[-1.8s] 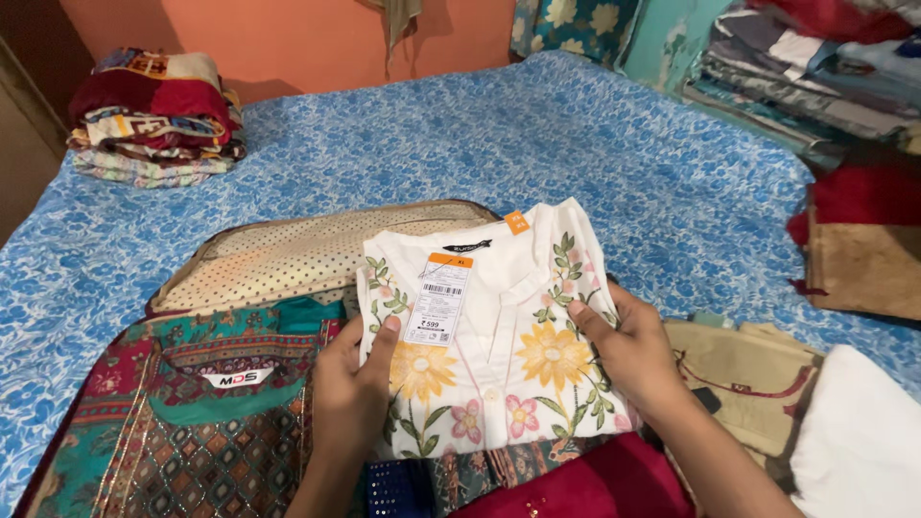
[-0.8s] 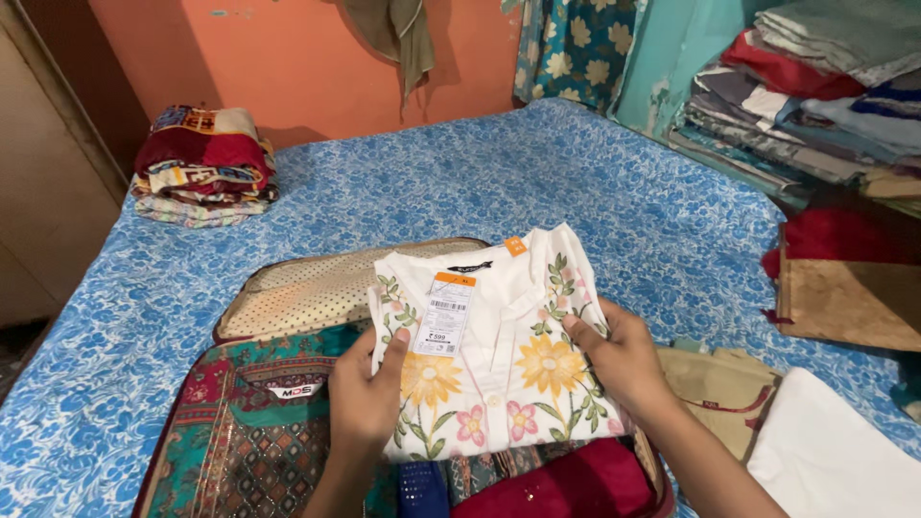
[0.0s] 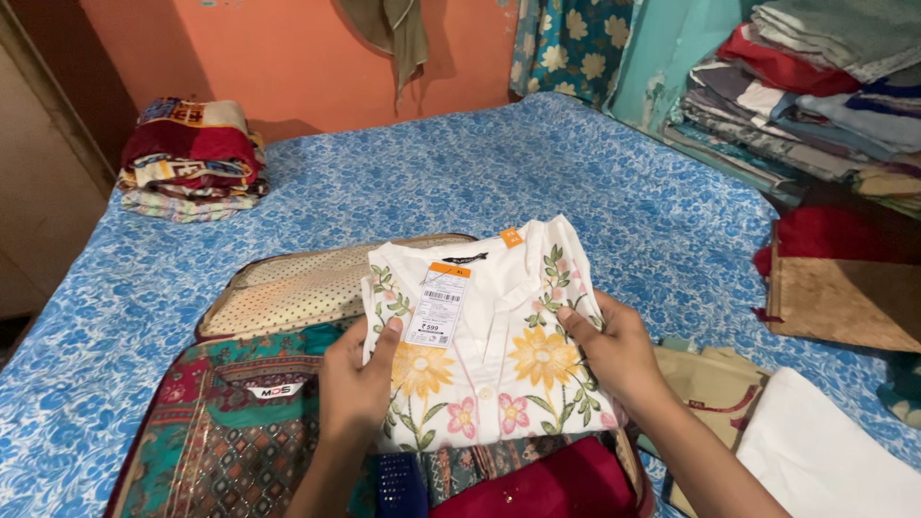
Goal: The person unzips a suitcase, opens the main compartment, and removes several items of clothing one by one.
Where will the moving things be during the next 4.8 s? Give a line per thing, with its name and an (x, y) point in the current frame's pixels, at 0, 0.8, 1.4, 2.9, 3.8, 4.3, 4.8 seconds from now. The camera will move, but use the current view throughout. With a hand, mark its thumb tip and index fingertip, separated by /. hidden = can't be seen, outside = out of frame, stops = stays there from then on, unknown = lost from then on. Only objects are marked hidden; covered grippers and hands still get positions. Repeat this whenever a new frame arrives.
white floral embroidered top: (489, 340) (563, 332) (630, 327) (792, 357) (867, 403) outside outside
left hand: (395, 325)/(401, 319) (490, 302)/(489, 299) (562, 293)/(563, 288) (734, 301)/(723, 300) (817, 333)/(796, 335) (898, 378)/(881, 378) outside/(919, 425)
right hand: (563, 313)/(554, 305) (652, 311)/(642, 301) (728, 314)/(716, 303) outside/(905, 343) outside outside outside

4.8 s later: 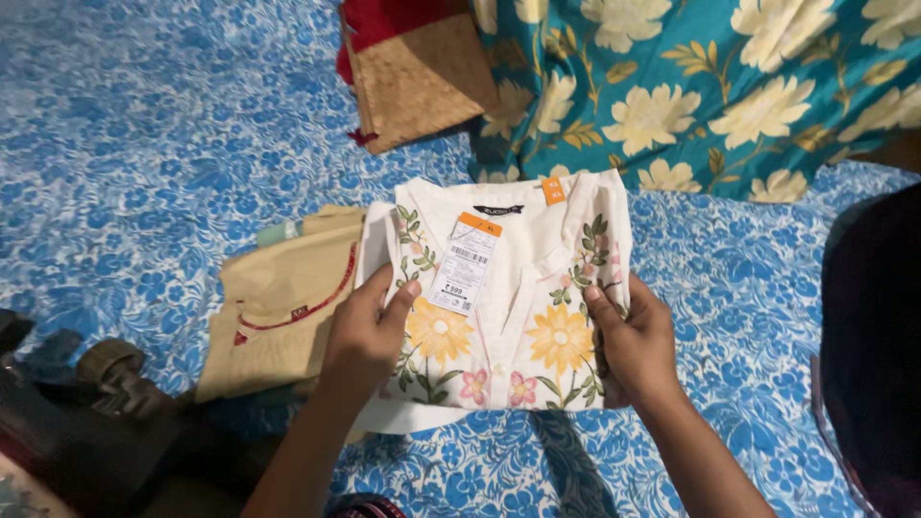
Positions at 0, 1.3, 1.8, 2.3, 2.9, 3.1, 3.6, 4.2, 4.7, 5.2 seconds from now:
white floral embroidered top: (507, 294) (534, 355) (527, 356) (480, 363) stops
left hand: (415, 285)/(419, 266) (458, 338)/(447, 312) (465, 347)/(443, 297) (472, 305)/(448, 251) (437, 282)/(405, 214) (425, 277)/(388, 206) (367, 290)/(321, 208) (92, 421)/outside outside unknown
right hand: (591, 292)/(586, 280) (596, 363)/(599, 355) (574, 361)/(622, 325) (533, 312)/(566, 253) (487, 288)/(516, 218) (469, 280)/(495, 208) (421, 290)/(447, 207) (230, 368)/(233, 246) outside outside

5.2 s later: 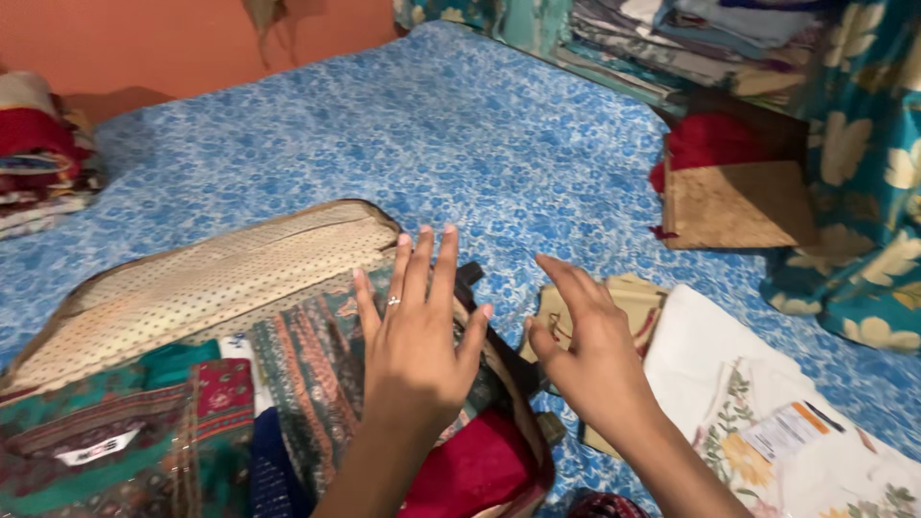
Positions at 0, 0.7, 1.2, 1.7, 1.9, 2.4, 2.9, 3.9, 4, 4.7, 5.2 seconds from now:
green folded cloth with orange motif border: (345, 377) (345, 377) (345, 377) (345, 377) (345, 377) (345, 377) (345, 377) (389, 347) (387, 349) (381, 386) (375, 428)
left hand: (486, 304)/(442, 230) (359, 361)/(310, 294) (316, 399)/(266, 332) (320, 419)/(279, 362) (326, 414)/(285, 360) (351, 416)/(315, 365) (367, 414)/(329, 379) (316, 425)/(328, 369) (301, 408)/(320, 369) (320, 428)/(327, 423) (248, 492)/(254, 461)
right hand: (533, 324)/(541, 256) (415, 370)/(412, 304) (380, 400)/(372, 333) (381, 415)/(373, 350) (382, 411)/(376, 349) (401, 401)/(394, 342) (403, 406)/(434, 344) (418, 336)/(408, 324) (422, 336)/(412, 326) (364, 421)/(367, 402) (405, 343)/(401, 348)

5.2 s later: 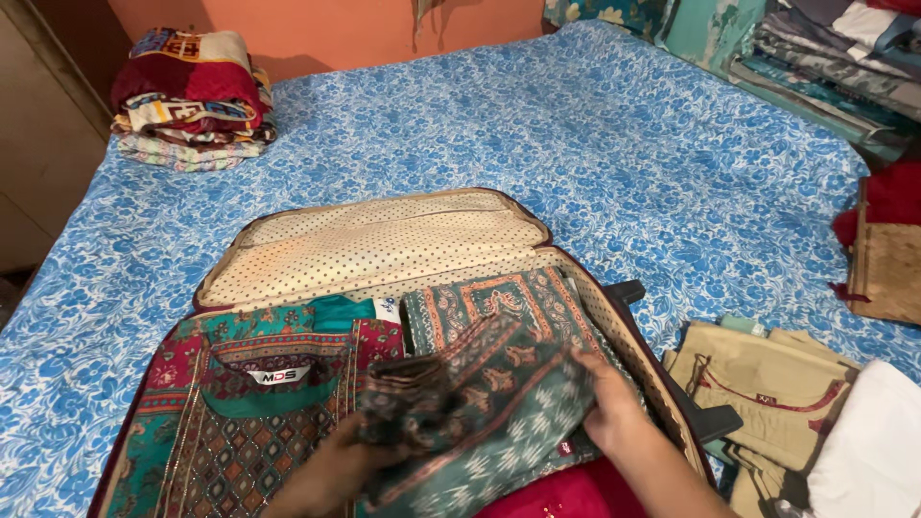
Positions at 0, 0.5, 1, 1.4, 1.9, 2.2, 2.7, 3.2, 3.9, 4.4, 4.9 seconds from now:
green folded cloth with orange motif border: (475, 417) (451, 417) (447, 412) (467, 379) (515, 361) (559, 352) (660, 337) (750, 328) (807, 316) (787, 346) (764, 370)
left hand: (403, 453)/(404, 424) (379, 411)/(361, 395) (340, 413)/(329, 403) (355, 382)/(345, 380) (403, 352)/(391, 359) (448, 333)/(435, 330) (553, 306)/(538, 297) (640, 284)/(611, 272) (710, 265)/(689, 253) (684, 293)/(676, 282) (668, 309)/(661, 301)
right hand: (572, 348)/(560, 351) (523, 366)/(567, 366) (535, 367)/(556, 359) (577, 349)/(588, 347) (642, 329)/(648, 333) (689, 322)/(696, 327) (801, 327)/(804, 331) (897, 330)/(895, 333) outside (886, 372)/(890, 376) (856, 402)/(860, 406)

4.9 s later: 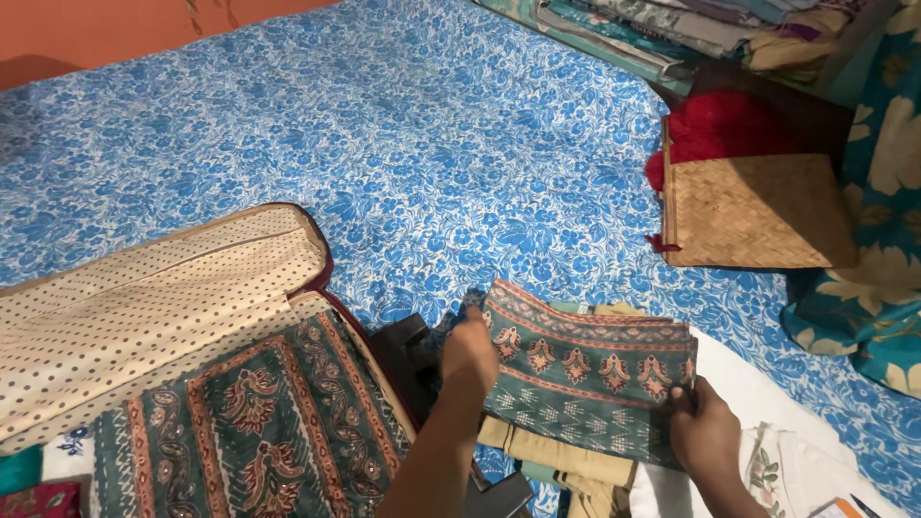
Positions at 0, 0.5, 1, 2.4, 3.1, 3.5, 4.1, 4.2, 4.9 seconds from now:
green folded cloth with orange motif border: (587, 377) (586, 395) stops
left hand: (476, 329)/(471, 318) (493, 348)/(490, 293) (342, 382)/(295, 319) outside outside outside outside outside outside
right hand: (677, 392)/(682, 392) (583, 404)/(618, 331) (453, 420)/(479, 329) outside outside/(125, 490) outside/(197, 467) outside outside outside/(229, 481)

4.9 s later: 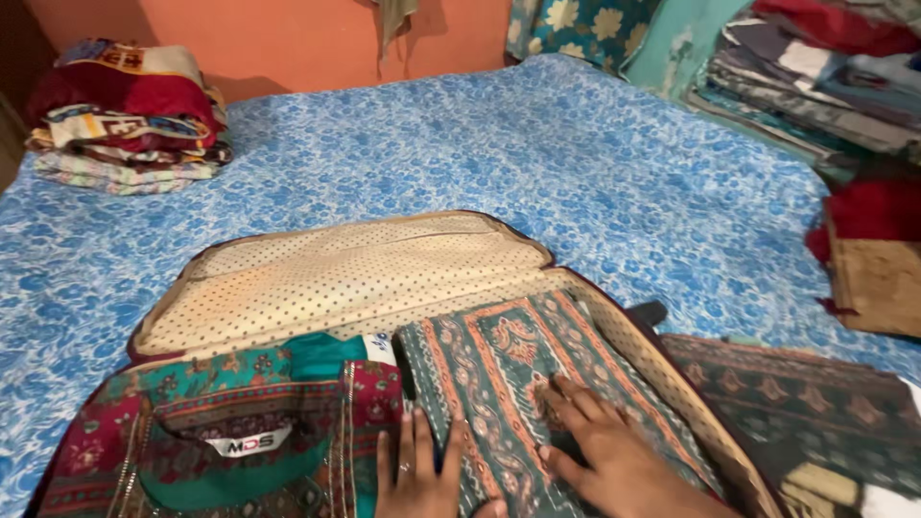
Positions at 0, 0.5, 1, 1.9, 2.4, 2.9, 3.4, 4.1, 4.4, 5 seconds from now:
green patterned garment with red size tag: (535, 396) (535, 396) (535, 396) (545, 436) (545, 433) (543, 419) (547, 435) (545, 414) (548, 420) (538, 426)
left hand: (496, 493)/(451, 423) (495, 491)/(437, 417) (473, 480)/(411, 418) (497, 455)/(445, 429) (503, 491)/(456, 452) (449, 441)/(452, 460) (463, 453)/(468, 473) outside/(504, 434) (524, 487)/(541, 423) outside/(559, 489)
right hand: (548, 457)/(548, 390) (532, 501)/(543, 431) (586, 484)/(593, 421) (610, 435)/(638, 414) (622, 438)/(636, 368) (630, 407)/(648, 399) (651, 400)/(677, 347) (637, 360)/(613, 370) (670, 361)/(645, 375) (631, 421)/(668, 381)

